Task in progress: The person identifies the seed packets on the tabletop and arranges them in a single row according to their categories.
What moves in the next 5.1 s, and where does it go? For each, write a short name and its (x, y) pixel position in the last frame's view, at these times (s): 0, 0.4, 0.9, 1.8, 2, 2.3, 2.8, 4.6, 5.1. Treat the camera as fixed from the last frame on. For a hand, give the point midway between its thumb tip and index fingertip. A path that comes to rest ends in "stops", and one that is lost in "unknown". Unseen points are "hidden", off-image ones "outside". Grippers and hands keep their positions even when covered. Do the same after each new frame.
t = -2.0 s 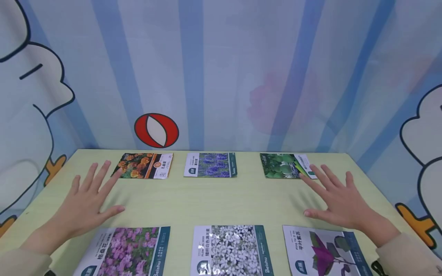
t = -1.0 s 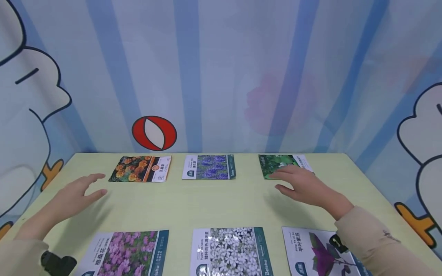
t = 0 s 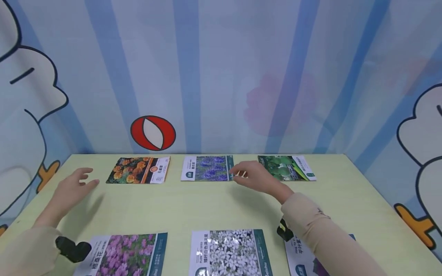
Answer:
orange marigold seed packet: (139, 170) (139, 170) (139, 170) (139, 170) (139, 170) (139, 170) (140, 171) (147, 156) (148, 162)
left hand: (106, 172) (112, 173) (115, 171) (118, 169) (119, 169) (121, 168) (122, 167) (146, 159) (146, 159)
right hand: (229, 174) (217, 177) (197, 168) (176, 168) (175, 168) (173, 168) (169, 169) (165, 166) (173, 161)

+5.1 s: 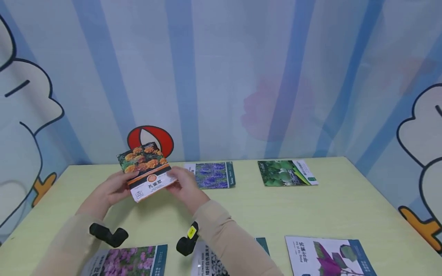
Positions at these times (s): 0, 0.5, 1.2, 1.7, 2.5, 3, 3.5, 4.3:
orange marigold seed packet: (146, 171) (143, 189) (134, 206) (133, 211) stops
left hand: (145, 167) (138, 177) (128, 188) (125, 195) (123, 193) (139, 184) (159, 174) (176, 174)
right hand: (172, 169) (167, 181) (158, 200) (157, 206) (162, 203) (183, 190) (205, 178) (232, 169)

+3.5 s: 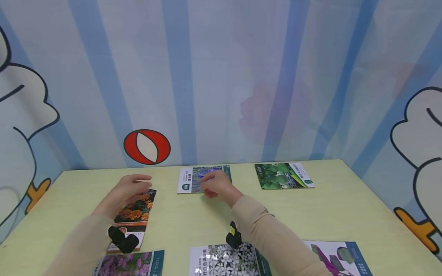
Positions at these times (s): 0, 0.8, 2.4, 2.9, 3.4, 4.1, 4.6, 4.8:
lavender seed packet: (201, 179) (201, 179) (201, 172) (191, 168) (190, 176) (186, 197) (176, 205) (174, 206)
left hand: (156, 178) (173, 178) (179, 172) (190, 167) (186, 175) (180, 187) (171, 192) (167, 189)
right hand: (202, 181) (229, 172) (226, 167) (214, 169) (211, 172) (202, 185) (196, 194) (195, 195)

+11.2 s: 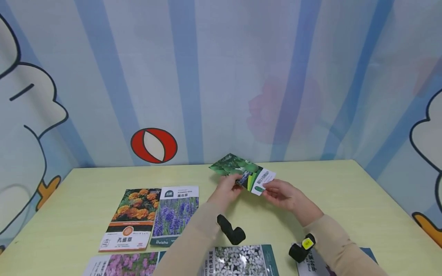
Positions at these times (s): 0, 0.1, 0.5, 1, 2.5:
green gourd seed packet: (243, 173) (243, 174) (247, 183) (239, 196) hidden
left hand: (240, 171) (240, 172) (239, 179) (230, 184) unknown
right hand: (260, 179) (262, 179) (261, 179) (251, 185) unknown

